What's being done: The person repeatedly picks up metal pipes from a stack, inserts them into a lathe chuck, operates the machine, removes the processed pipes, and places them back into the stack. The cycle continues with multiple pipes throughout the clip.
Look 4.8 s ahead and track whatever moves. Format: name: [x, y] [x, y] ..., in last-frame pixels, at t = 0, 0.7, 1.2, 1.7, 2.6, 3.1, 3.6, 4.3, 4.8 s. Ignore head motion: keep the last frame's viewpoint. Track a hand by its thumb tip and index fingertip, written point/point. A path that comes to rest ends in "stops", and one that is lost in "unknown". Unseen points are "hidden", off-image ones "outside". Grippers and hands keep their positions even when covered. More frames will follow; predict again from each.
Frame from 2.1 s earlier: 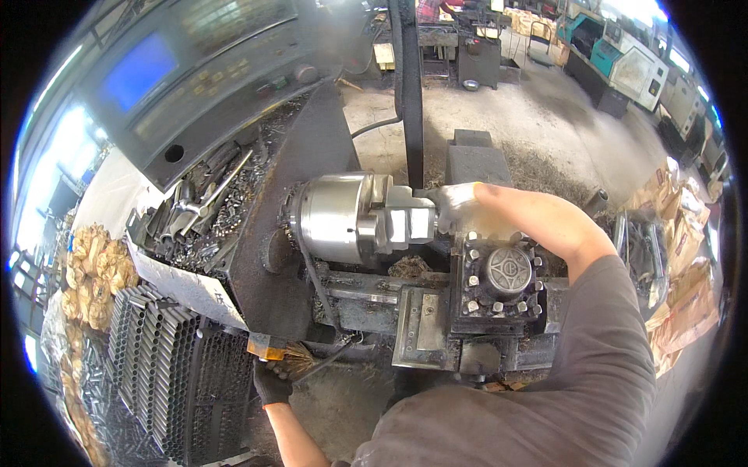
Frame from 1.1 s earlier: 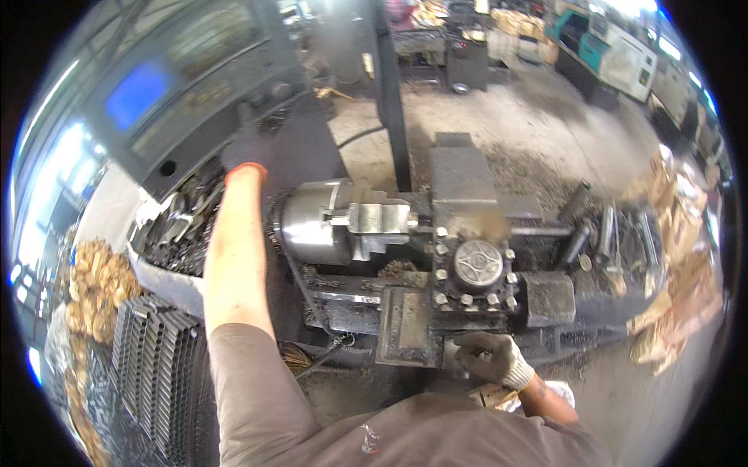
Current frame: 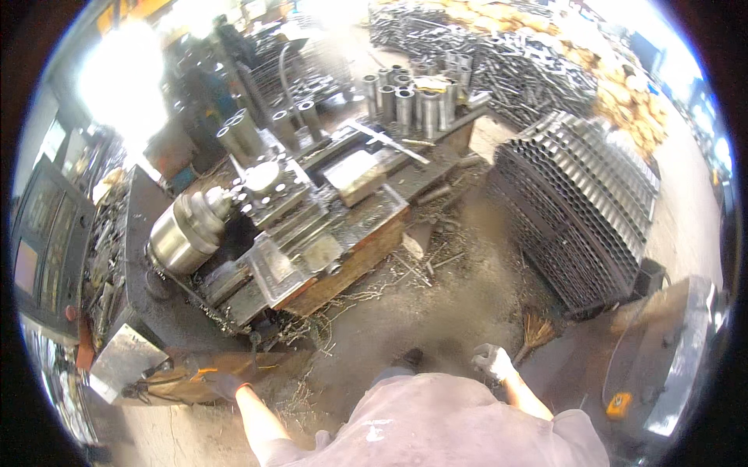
steel pipe: [229, 194] [229, 194] [229, 194] [229, 194] [229, 194] [229, 194] [229, 194] [257, 188] [273, 185]
steel pipe: hidden hidden hidden hidden [559, 207] [316, 301] [263, 256] [269, 256] [269, 256]
steel pipe: hidden hidden hidden hidden [549, 221] [380, 245] [309, 220] stops
left hand: [211, 376]/[214, 377] [334, 318]/[326, 313] [523, 233]/[516, 230] [483, 262]/[470, 265] [519, 247]/[506, 231] [342, 302]/[321, 300] [282, 259]/[277, 260] [241, 196]/[226, 183] [236, 200]/[228, 191]
right hand: [475, 359]/[475, 353] [506, 297]/[502, 294] [644, 235]/[640, 231] [634, 236]/[635, 235] [555, 220]/[555, 222] [387, 247]/[359, 239] [293, 205]/[273, 203] [257, 200]/[259, 196] [295, 179]/[290, 185]

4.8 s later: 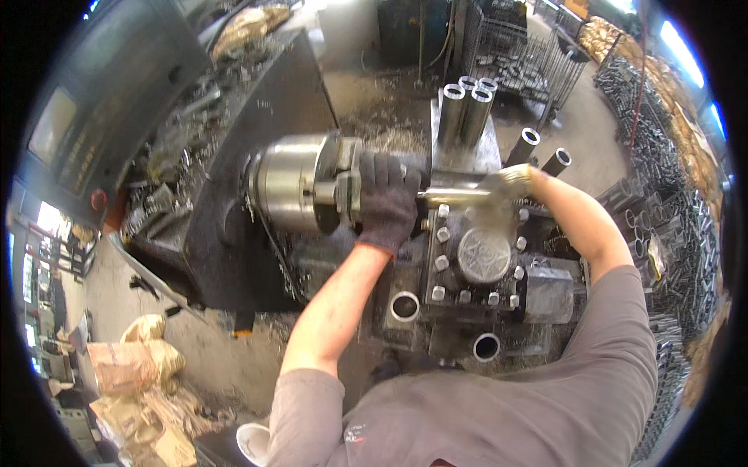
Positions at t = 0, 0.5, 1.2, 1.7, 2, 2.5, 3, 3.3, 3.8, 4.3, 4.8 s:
steel pipe: [458, 196] [468, 180] hidden hidden hidden [479, 208] [552, 182] [616, 285] [420, 407] [344, 464] outside
steel pipe: [403, 312] [392, 291] [438, 192] [440, 193] [435, 193] [413, 189] [413, 189] [413, 189] hidden hidden hidden
left hand: [411, 192]/[410, 173] [411, 313]/[400, 278] [281, 315]/[287, 311] [228, 337]/[243, 339] [224, 338]/[240, 344] [227, 335]/[239, 339] [144, 178]/[122, 166] [144, 180]/[119, 163] [372, 459]/[369, 461] outside outside
right hand: [484, 213]/[473, 209] [465, 181]/[462, 162] [470, 212]/[471, 199] [483, 216]/[482, 199] [461, 212]/[464, 196] [446, 198]/[437, 180] [543, 194]/[554, 187] [612, 286]/[622, 254] [419, 415]/[411, 402] [361, 458]/[350, 453] outside

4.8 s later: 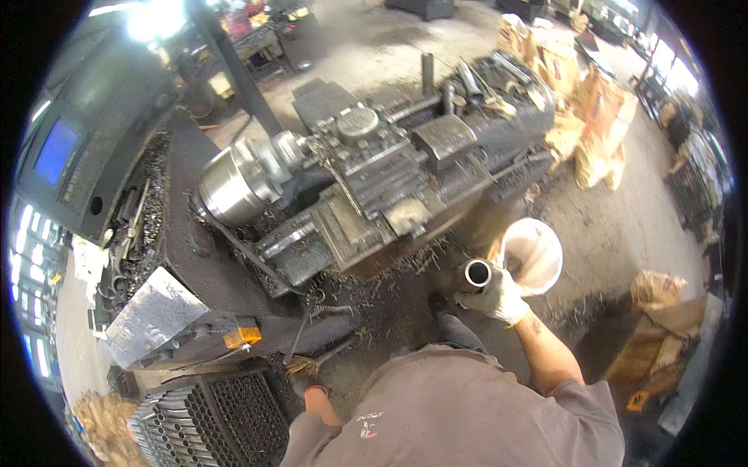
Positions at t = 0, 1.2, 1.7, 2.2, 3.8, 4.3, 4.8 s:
steel pipe: [303, 145] [303, 145] [303, 145] [303, 145] [503, 137] hidden hidden
steel pipe: [476, 277] [409, 199] [409, 199] [409, 199] [409, 199] [399, 201] [321, 122]
left hand: [303, 369]/[298, 372] [345, 363]/[346, 367] [373, 383]/[376, 387] [333, 265]/[326, 260] [304, 160]/[288, 135] [291, 178]/[272, 148] [289, 324]/[289, 319]
right hand: [459, 296]/[465, 271] [308, 163]/[298, 161] [350, 116]/[348, 114] [331, 110]/[331, 108] [500, 162]/[503, 155] [396, 201]/[390, 183] [351, 110]/[349, 105]

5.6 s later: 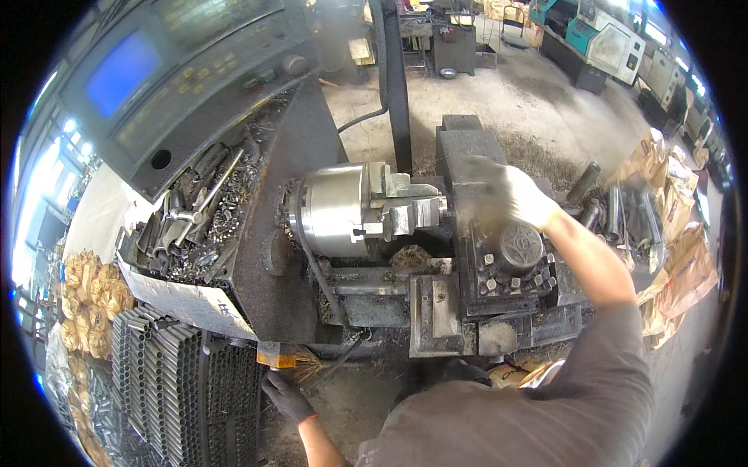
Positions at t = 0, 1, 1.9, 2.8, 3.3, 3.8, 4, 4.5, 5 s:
left hand: [280, 374]/[271, 373] [377, 419]/[366, 415] outside outside outside [489, 462]/[493, 457] outside/[491, 466] outside outside
right hand: [475, 202]/[460, 160] [406, 405]/[392, 403] [321, 414]/[320, 413] outside unknown

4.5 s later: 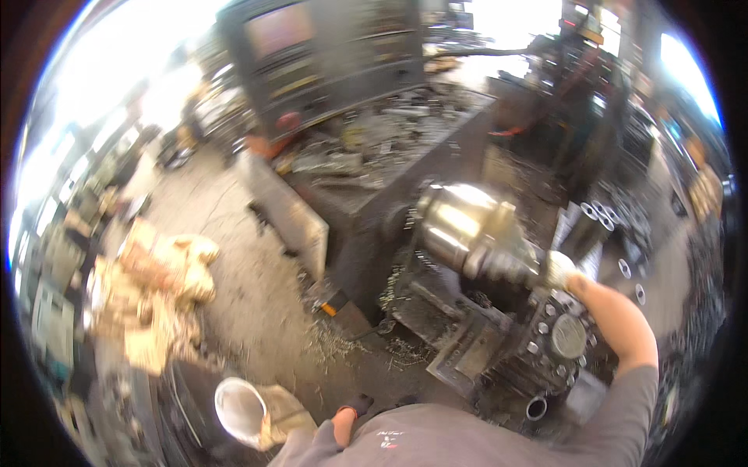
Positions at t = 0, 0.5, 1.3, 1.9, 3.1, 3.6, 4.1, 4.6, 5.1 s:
steel pipe: [542, 276] [550, 280] [604, 401] hidden hidden hidden hidden hidden [551, 293]
steel pipe: [529, 407] [529, 407] [532, 398] [565, 272] [549, 287] [555, 281] [554, 281] [537, 269] [535, 268]
left hand: [373, 398]/[368, 395] [364, 398]/[358, 396] [528, 425]/[541, 405] [431, 342]/[436, 334] [486, 267]/[484, 254] [497, 262]/[486, 246] [486, 301]/[480, 274] [447, 332]/[442, 321] [299, 302]/[308, 314]
right hand: [528, 279]/[534, 265] [570, 304]/[573, 303] [585, 408]/[593, 393] [582, 300]/[591, 292] [567, 309]/[571, 303] [578, 307]/[575, 296] [570, 303]/[572, 293] [535, 289]/[537, 283] [571, 312]/[572, 304]

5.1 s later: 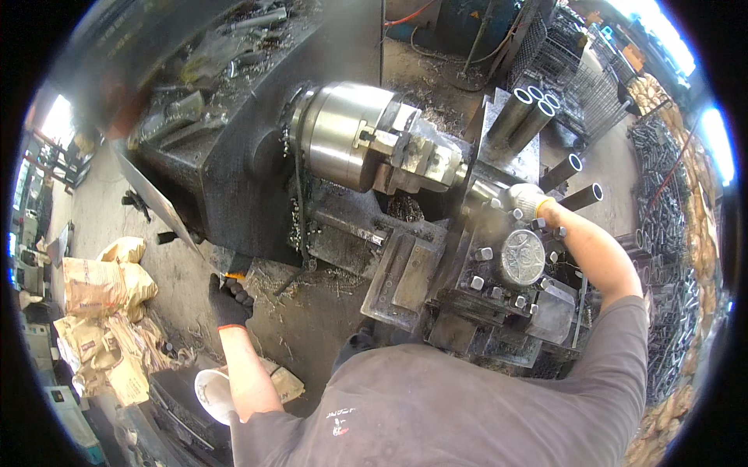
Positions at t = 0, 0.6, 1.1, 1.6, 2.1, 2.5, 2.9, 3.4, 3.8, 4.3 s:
steel pipe: [489, 193] [655, 265] [465, 340] [468, 335] [295, 418] outside outside outside stops
left hand: [214, 274]/[226, 284] [190, 263]/[172, 258] [175, 61]/[154, 41] [303, 383]/[299, 383] [311, 442]/[309, 438] outside outside outside [390, 453]/[397, 451] [388, 466]/[394, 461]
right hand: [517, 213]/[516, 203] [618, 242]/[616, 220] [449, 341]/[462, 333] [448, 345]/[460, 338] [308, 433]/[295, 416] outside outside outside outside outside

